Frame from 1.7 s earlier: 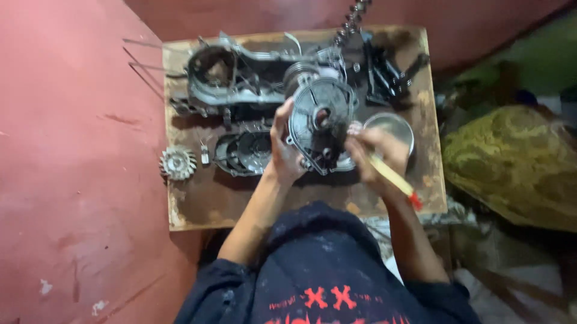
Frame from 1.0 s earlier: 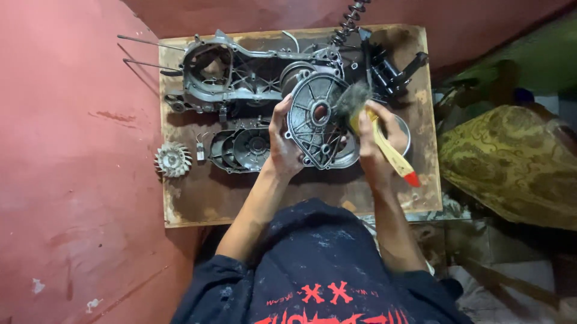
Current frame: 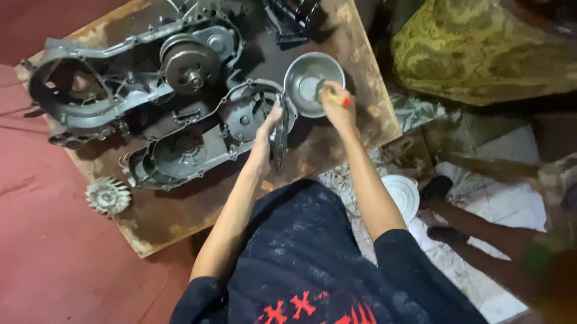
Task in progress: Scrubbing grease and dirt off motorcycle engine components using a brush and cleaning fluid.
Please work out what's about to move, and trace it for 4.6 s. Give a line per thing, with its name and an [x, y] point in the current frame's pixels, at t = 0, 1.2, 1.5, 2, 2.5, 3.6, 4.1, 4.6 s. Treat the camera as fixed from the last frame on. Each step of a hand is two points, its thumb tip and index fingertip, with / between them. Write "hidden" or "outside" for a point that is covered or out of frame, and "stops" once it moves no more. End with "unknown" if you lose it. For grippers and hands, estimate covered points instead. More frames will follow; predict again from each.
wooden paintbrush with red tip: [334, 97] [245, 171] [260, 154] [260, 185] [268, 199] [275, 161] [250, 165] [269, 152]
teardrop-shaped metal gearbox cover: [280, 133] [218, 151] [213, 166] [217, 154] [205, 161] [206, 157] [210, 169] [210, 160]
left hand: [276, 111]/[289, 111] [176, 144]/[206, 128] [174, 155]/[198, 130] [169, 146]/[198, 124] [149, 155]/[190, 126] [156, 154]/[191, 126] [164, 159]/[202, 133] [167, 153]/[194, 130]
right hand: [323, 93]/[325, 86] [215, 158]/[211, 145] [225, 145]/[234, 134] [236, 177]/[242, 167] [244, 180]/[249, 176] [245, 154]/[255, 148] [223, 155]/[231, 153] [237, 157]/[253, 148]

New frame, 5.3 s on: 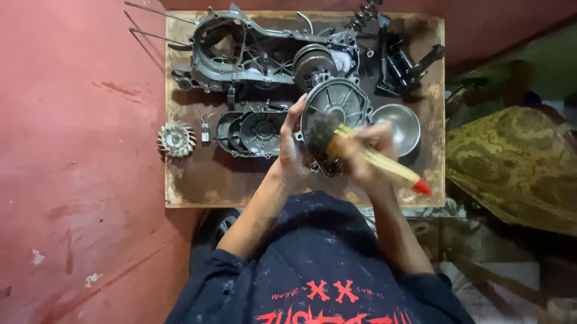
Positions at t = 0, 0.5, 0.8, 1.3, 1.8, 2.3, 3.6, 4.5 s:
wooden paintbrush with red tip: [366, 154] [374, 150] [391, 149] [388, 146] [387, 143] [388, 144] [397, 138] [379, 144]
teardrop-shaped metal gearbox cover: [333, 122] [332, 126] [326, 118] [321, 115] [321, 116] [326, 116] [335, 127] [336, 121]
left hand: [302, 100]/[327, 93] [301, 100]/[333, 98] [288, 95]/[317, 85] [279, 96]/[304, 83] [281, 97]/[310, 85] [288, 95]/[314, 84] [308, 104]/[335, 91] [309, 117]/[334, 125]
right hand: [341, 135]/[357, 132] [355, 128]/[366, 125] [359, 137]/[370, 135] [360, 133]/[369, 133] [355, 129]/[366, 130] [357, 128]/[368, 125] [366, 116]/[378, 115] [369, 125]/[381, 126]

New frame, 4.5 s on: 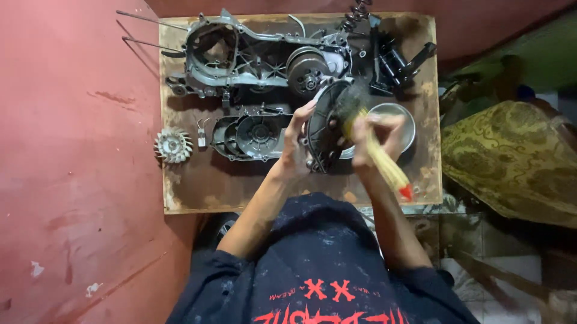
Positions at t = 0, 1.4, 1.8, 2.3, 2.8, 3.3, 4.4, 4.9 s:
wooden paintbrush with red tip: [371, 144] [359, 167] [326, 137] [231, 158] [214, 173] [229, 153] [394, 133] [391, 134]
teardrop-shaped metal gearbox cover: [328, 123] [326, 129] [272, 144] [201, 172] [204, 178] stops
white plastic cooling fan: [173, 146] [173, 146] [173, 146] [173, 146] [173, 146] [183, 142] [338, 139] [347, 138]
left hand: [302, 120]/[327, 127] [305, 112]/[325, 119] [276, 142]/[273, 119] [224, 172]/[201, 156] [217, 177]/[207, 162] [208, 146]/[170, 132] [334, 136]/[341, 145] [336, 134]/[341, 135]
right hand: [361, 126]/[373, 126] [345, 135]/[357, 135] [305, 125]/[312, 120] [214, 153]/[219, 148] [204, 171]/[206, 166] [214, 149]/[217, 148] [391, 123]/[398, 126] [380, 127]/[385, 127]

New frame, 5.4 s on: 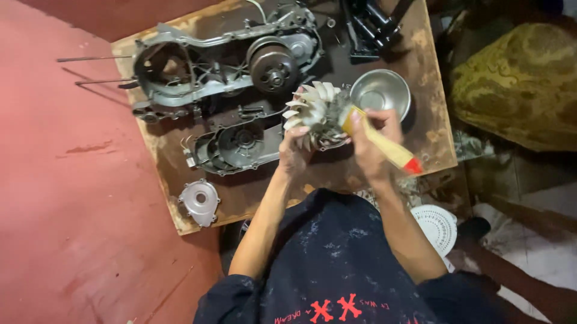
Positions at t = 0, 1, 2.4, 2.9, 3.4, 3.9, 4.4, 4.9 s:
wooden paintbrush with red tip: [372, 135] [358, 151] [386, 191] [370, 176] [372, 173] [370, 169] [363, 175] [385, 169]
white plastic cooling fan: [315, 115] [294, 127] [303, 143] [297, 143] [300, 144] [299, 142] [298, 140] [302, 134]
left hand: [302, 130]/[311, 115] [281, 148]/[286, 122] [307, 169]/[301, 119] [303, 167]/[289, 112] [305, 166]/[285, 108] [313, 170]/[303, 119] [313, 167]/[298, 114] [308, 164]/[299, 110]
right hand: [356, 115]/[366, 114] [337, 132]/[347, 131] [354, 170]/[338, 170] [335, 156]/[326, 157] [332, 150]/[328, 148] [340, 155]/[330, 155] [330, 156]/[324, 158] [357, 139]/[348, 147]

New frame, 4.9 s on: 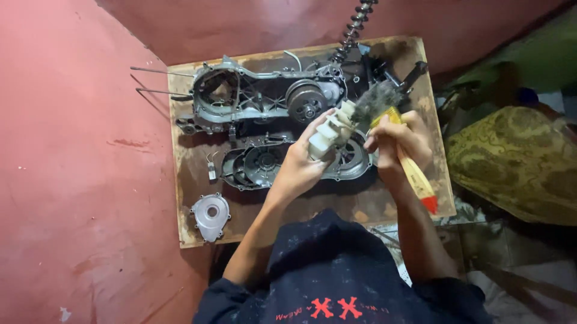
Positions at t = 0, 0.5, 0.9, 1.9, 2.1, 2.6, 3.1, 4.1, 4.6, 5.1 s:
wooden paintbrush with red tip: [401, 149] [408, 150] [369, 157] [382, 153] [357, 171] [350, 173] [354, 169] [367, 157] [385, 156] [393, 151]
white plastic cooling fan: [332, 131] [322, 127] [319, 123] [317, 143] [316, 138] [317, 136] [320, 137] [319, 138] [310, 134] [313, 146]
left hand: [335, 156]/[333, 110] [309, 119]/[299, 96] [275, 121]/[329, 116] [280, 134]/[306, 100] [280, 131]/[305, 95] [284, 120]/[312, 93] [284, 117]/[314, 94] [287, 115]/[317, 93] [258, 136]/[284, 93] [261, 153]/[279, 106]
right hand: [380, 125]/[374, 132] [396, 134]/[395, 142] [354, 140]/[349, 147] [361, 129]/[365, 125] [329, 157]/[337, 150] [324, 159]/[328, 149] [333, 150]/[341, 147] [350, 132]/[356, 128] [370, 130]/[379, 126] [379, 123]/[386, 120]

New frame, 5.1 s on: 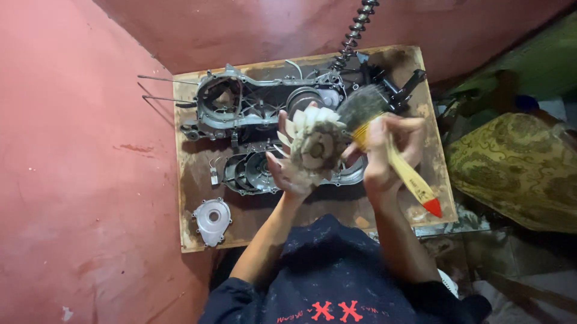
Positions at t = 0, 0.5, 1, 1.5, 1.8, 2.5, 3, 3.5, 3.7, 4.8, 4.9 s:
wooden paintbrush with red tip: [390, 152] [374, 169] [377, 186] [376, 191] [371, 172] [357, 185] [390, 162] [387, 157] [396, 150] [368, 152] [342, 178]
white plastic cooling fan: [314, 148] [317, 143] [320, 138] [324, 141] [318, 141] [320, 135] [327, 168] [325, 166] [323, 161] [319, 152] [316, 145]
left hand: [263, 154]/[282, 110] [278, 151]/[295, 107] [275, 133]/[302, 97] [278, 134]/[309, 101] [274, 133]/[307, 100] [284, 136]/[308, 123] [311, 148]/[328, 153] [305, 148]/[322, 152] [303, 143]/[328, 147] [291, 138]/[314, 132] [286, 135]/[313, 131]
right hand: [377, 125]/[384, 122] [377, 150]/[358, 148] [351, 174]/[349, 167] [358, 176]/[355, 163] [357, 157]/[350, 146] [332, 168]/[326, 153] [378, 152]/[385, 154] [376, 146]/[379, 147] [386, 139]/[383, 138] [348, 128]/[351, 125] [318, 164]/[323, 160]

